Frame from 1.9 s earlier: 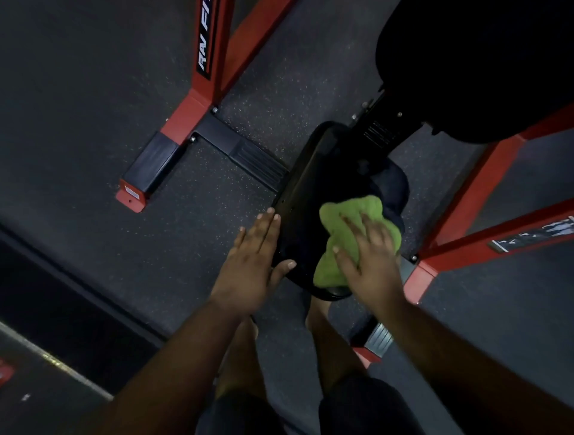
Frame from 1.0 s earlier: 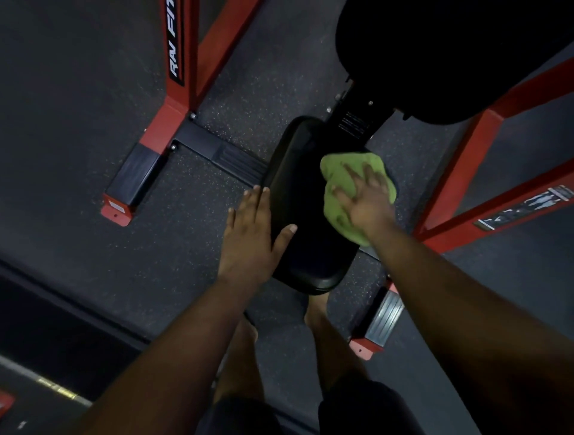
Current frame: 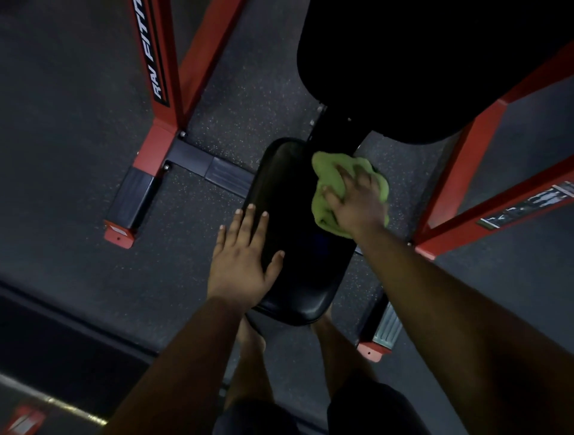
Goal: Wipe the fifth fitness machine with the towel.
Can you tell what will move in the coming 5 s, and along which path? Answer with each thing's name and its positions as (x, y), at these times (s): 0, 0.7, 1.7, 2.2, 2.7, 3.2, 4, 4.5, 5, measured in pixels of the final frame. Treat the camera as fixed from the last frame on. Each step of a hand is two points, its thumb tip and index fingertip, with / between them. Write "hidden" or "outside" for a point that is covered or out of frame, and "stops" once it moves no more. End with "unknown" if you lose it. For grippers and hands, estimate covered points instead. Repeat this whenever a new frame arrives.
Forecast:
green microfiber towel: (349, 193) (352, 333) hidden hidden hidden hidden hidden hidden outside
left hand: (277, 251)/(260, 213) (267, 337)/(241, 234) unknown
right hand: (327, 195)/(342, 174) (340, 323)/(367, 267) unknown

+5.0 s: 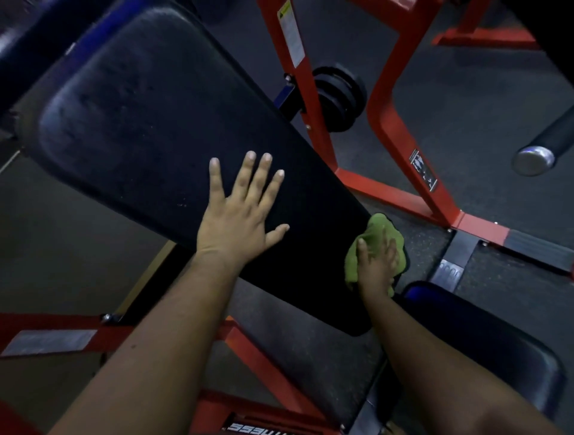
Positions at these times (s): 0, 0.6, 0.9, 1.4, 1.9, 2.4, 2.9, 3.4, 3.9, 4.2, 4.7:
green microfiber towel: (376, 254) (385, 275) (362, 253) (311, 198) (213, 79) (157, 48) (98, 109) (108, 156) (151, 169) (265, 248) (263, 250)
left hand: (289, 222)/(279, 166) (291, 224)/(280, 167) (289, 224)/(279, 168) (229, 189)/(188, 145) (226, 189)/(164, 153) (226, 187)/(157, 154) (274, 224)/(227, 245) (275, 223)/(228, 246) (331, 254)/(295, 284) (355, 274)/(323, 305) (364, 282)/(334, 312)
right hand: (363, 237)/(383, 227) (379, 264)/(398, 263) (351, 236)/(368, 224) (283, 216)/(299, 168) (183, 100)/(173, 41) (166, 115)/(111, 50) (116, 180)/(40, 154) (143, 222)/(83, 214) (194, 225)/(117, 211) (297, 281)/(258, 292) (291, 280)/(249, 281)

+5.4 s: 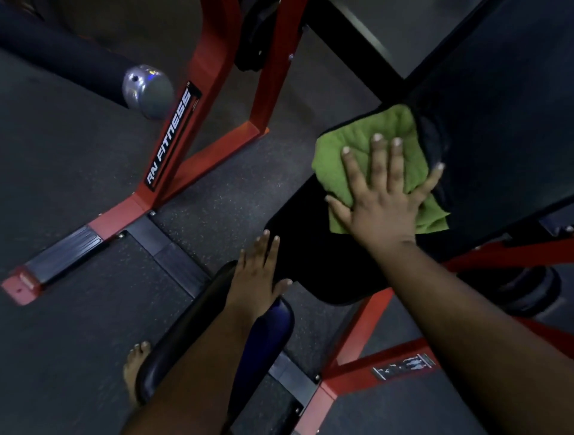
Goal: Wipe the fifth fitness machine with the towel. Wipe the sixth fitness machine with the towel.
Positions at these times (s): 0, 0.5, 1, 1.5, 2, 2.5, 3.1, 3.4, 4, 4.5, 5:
green microfiber towel: (378, 170) (317, 281) (326, 415) outside outside hidden hidden hidden outside outside outside
left hand: (289, 279)/(272, 237) (241, 345)/(238, 302) (249, 416)/(256, 347) outside outside unknown
right hand: (326, 202)/(344, 155) (312, 300)/(288, 285) (318, 420)/(309, 379) outside outside unknown

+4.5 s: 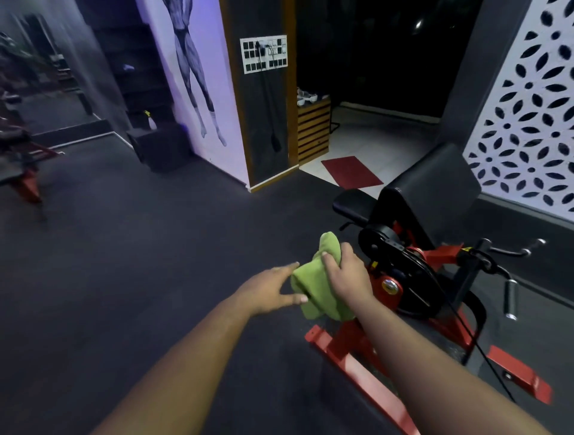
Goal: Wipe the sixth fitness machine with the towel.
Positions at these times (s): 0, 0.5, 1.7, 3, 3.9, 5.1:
green microfiber towel: (323, 280) (289, 214) (316, 178) (301, 171) (300, 167) (306, 167)
left hand: (306, 298)/(299, 262) (281, 189)/(284, 192) (304, 167)/(304, 169) (308, 164)/(314, 161) (303, 152)/(312, 148) (308, 149)/(307, 155)
right hand: (325, 253)/(336, 259) (300, 213)/(310, 209) (330, 176)/(331, 173) (311, 158)/(317, 163) (325, 164)/(332, 162) (316, 166)/(329, 168)

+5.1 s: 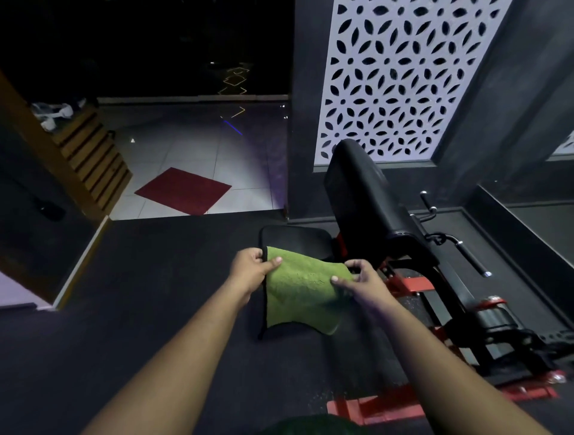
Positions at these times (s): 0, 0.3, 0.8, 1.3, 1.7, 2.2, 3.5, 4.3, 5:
green microfiber towel: (304, 290) (306, 279) (348, 255) (405, 233) (438, 203) (406, 220) (391, 194) (371, 159) (384, 163)
left hand: (284, 257)/(275, 262) (288, 272)/(284, 246) (335, 238)/(332, 219) (387, 207)/(384, 204) (389, 192)/(385, 184) (395, 190)/(391, 181) (355, 179)/(350, 169) (365, 152)/(357, 144) (363, 155)/(360, 146)
right hand: (329, 281)/(340, 266) (334, 277)/(335, 266) (377, 256)/(385, 242) (435, 211)/(440, 216) (404, 199)/(415, 203) (394, 206)/(412, 217) (373, 192)/(383, 178) (363, 153)/(365, 146) (377, 167)/(376, 158)

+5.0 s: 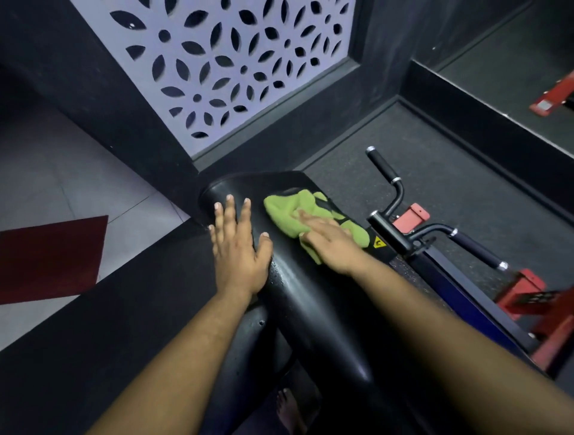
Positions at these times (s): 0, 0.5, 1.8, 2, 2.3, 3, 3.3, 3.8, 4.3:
green microfiber towel: (311, 221) (328, 221) (443, 427) outside (404, 406) outside outside outside (335, 430)
left hand: (263, 233)/(245, 201) (303, 272)/(286, 231) (302, 280)/(305, 248) (305, 283)/(309, 251) (304, 287)/(309, 258) (289, 304)/(327, 286) (281, 333)/(334, 336) (290, 338)/(338, 349) (287, 340)/(335, 354)
right hand: (302, 237)/(291, 214) (318, 232)/(328, 220) outside/(446, 409) (381, 421)/(412, 393) (351, 385)/(385, 361) (320, 381)/outside (336, 392)/outside (344, 409)/outside outside

